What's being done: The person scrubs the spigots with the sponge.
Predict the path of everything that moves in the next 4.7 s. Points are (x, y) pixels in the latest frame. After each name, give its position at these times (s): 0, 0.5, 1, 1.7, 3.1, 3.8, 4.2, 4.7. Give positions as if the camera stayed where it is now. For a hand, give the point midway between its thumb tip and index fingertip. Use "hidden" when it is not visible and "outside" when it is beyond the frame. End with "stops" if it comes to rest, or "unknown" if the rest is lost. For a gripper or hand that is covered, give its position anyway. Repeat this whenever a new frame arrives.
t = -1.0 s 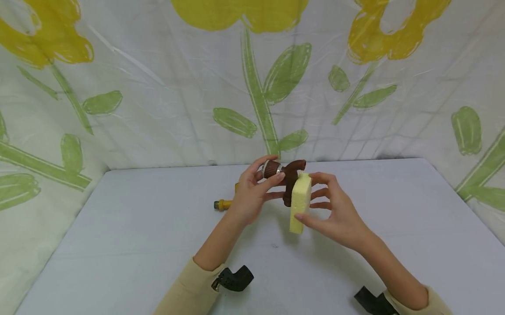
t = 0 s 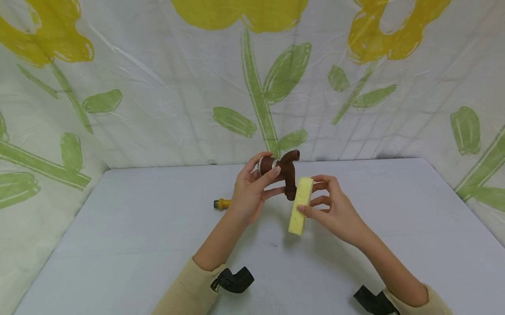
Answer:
brown spigot: (285, 169) (284, 167) (285, 167) (282, 169) (296, 184) (294, 191) (294, 190) (295, 197)
yellow sponge: (301, 206) (302, 204) (304, 203) (307, 204) (310, 194) (312, 191) (312, 189) (314, 187)
left hand: (273, 162) (271, 160) (271, 161) (265, 162) (286, 170) (288, 173) (291, 177) (298, 187)
right hand: (303, 193) (304, 192) (304, 191) (303, 188) (309, 180) (311, 179) (312, 177) (315, 175)

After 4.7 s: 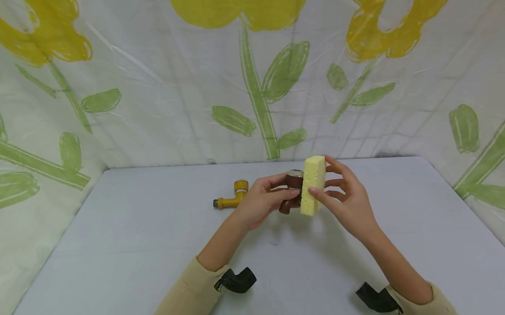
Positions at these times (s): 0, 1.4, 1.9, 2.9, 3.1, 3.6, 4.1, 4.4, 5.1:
yellow sponge: (313, 186) (320, 178) (317, 179) (324, 174) stops
right hand: (314, 173) (325, 168) (321, 171) (328, 169) (329, 168) (335, 165) (331, 166) stops

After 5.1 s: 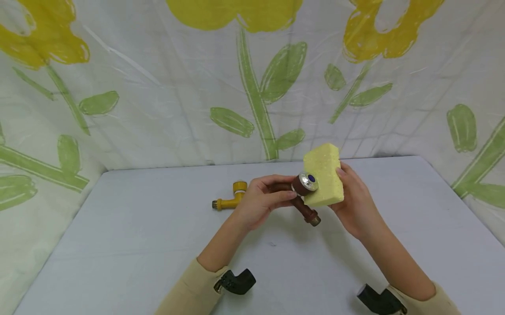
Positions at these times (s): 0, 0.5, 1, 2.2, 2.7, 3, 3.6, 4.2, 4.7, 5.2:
brown spigot: (301, 198) (300, 198) (297, 196) (289, 193) (286, 197) stops
yellow sponge: (324, 175) (325, 175) (323, 179) (323, 185) (326, 197) (329, 205) (332, 203) (327, 206) (329, 212) (329, 207)
left hand: (294, 189) (293, 190) (292, 186) (285, 180) (283, 183) (283, 184) (284, 186) stops
right hand: (328, 165) (332, 159) (329, 160) (323, 167) (319, 177) (317, 183) (321, 182) (315, 194) (315, 206) (313, 205)

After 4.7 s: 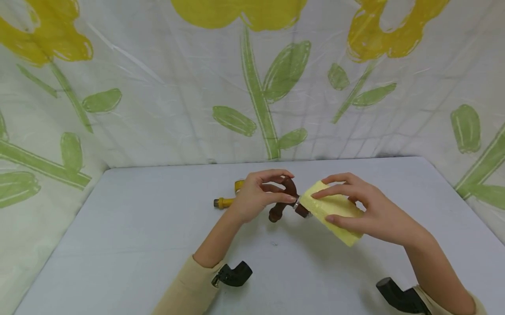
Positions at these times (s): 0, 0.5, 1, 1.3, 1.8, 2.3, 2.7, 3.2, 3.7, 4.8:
yellow sponge: (331, 212) (332, 207) (330, 205) (332, 198) (330, 198) (332, 194) (326, 193) (333, 192) (326, 196) (329, 192)
left hand: (291, 189) (290, 185) (289, 184) (287, 185) (283, 183) (279, 179) (280, 179) (285, 182) (281, 177) (285, 176)
right hand: (317, 206) (316, 205) (316, 209) (317, 202) (317, 206) (322, 204) (326, 192) (326, 181) (327, 188) (328, 186)

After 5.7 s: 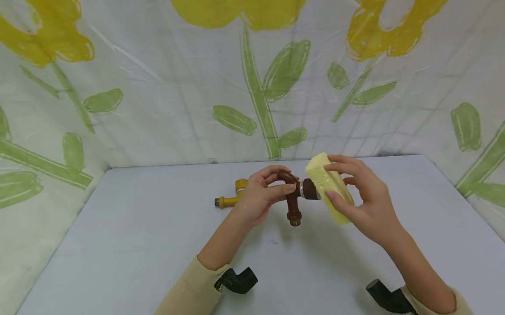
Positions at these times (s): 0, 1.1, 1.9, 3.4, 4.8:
brown spigot: (294, 192) (290, 185) (291, 186) (289, 176) (292, 180)
yellow sponge: (329, 187) (331, 182) (328, 183) (344, 173) (350, 171)
left hand: (290, 180) (283, 172) (285, 172) (280, 170) (290, 175)
right hand: (324, 180) (329, 180) (326, 178) (342, 162) (347, 160)

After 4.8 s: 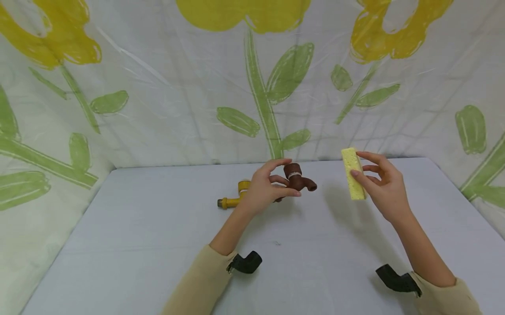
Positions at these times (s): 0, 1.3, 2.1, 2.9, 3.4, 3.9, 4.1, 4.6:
brown spigot: (295, 182) (297, 198) stops
yellow sponge: (353, 173) (353, 176) (352, 176) (338, 179) (325, 180) (314, 178) (311, 177) (307, 178)
left hand: (293, 176) (296, 194) (297, 193) (256, 183) (231, 189) (232, 202) stops
right hand: (350, 162) (351, 165) (350, 165) (336, 168) (321, 169) (312, 166) (309, 165) (303, 167)

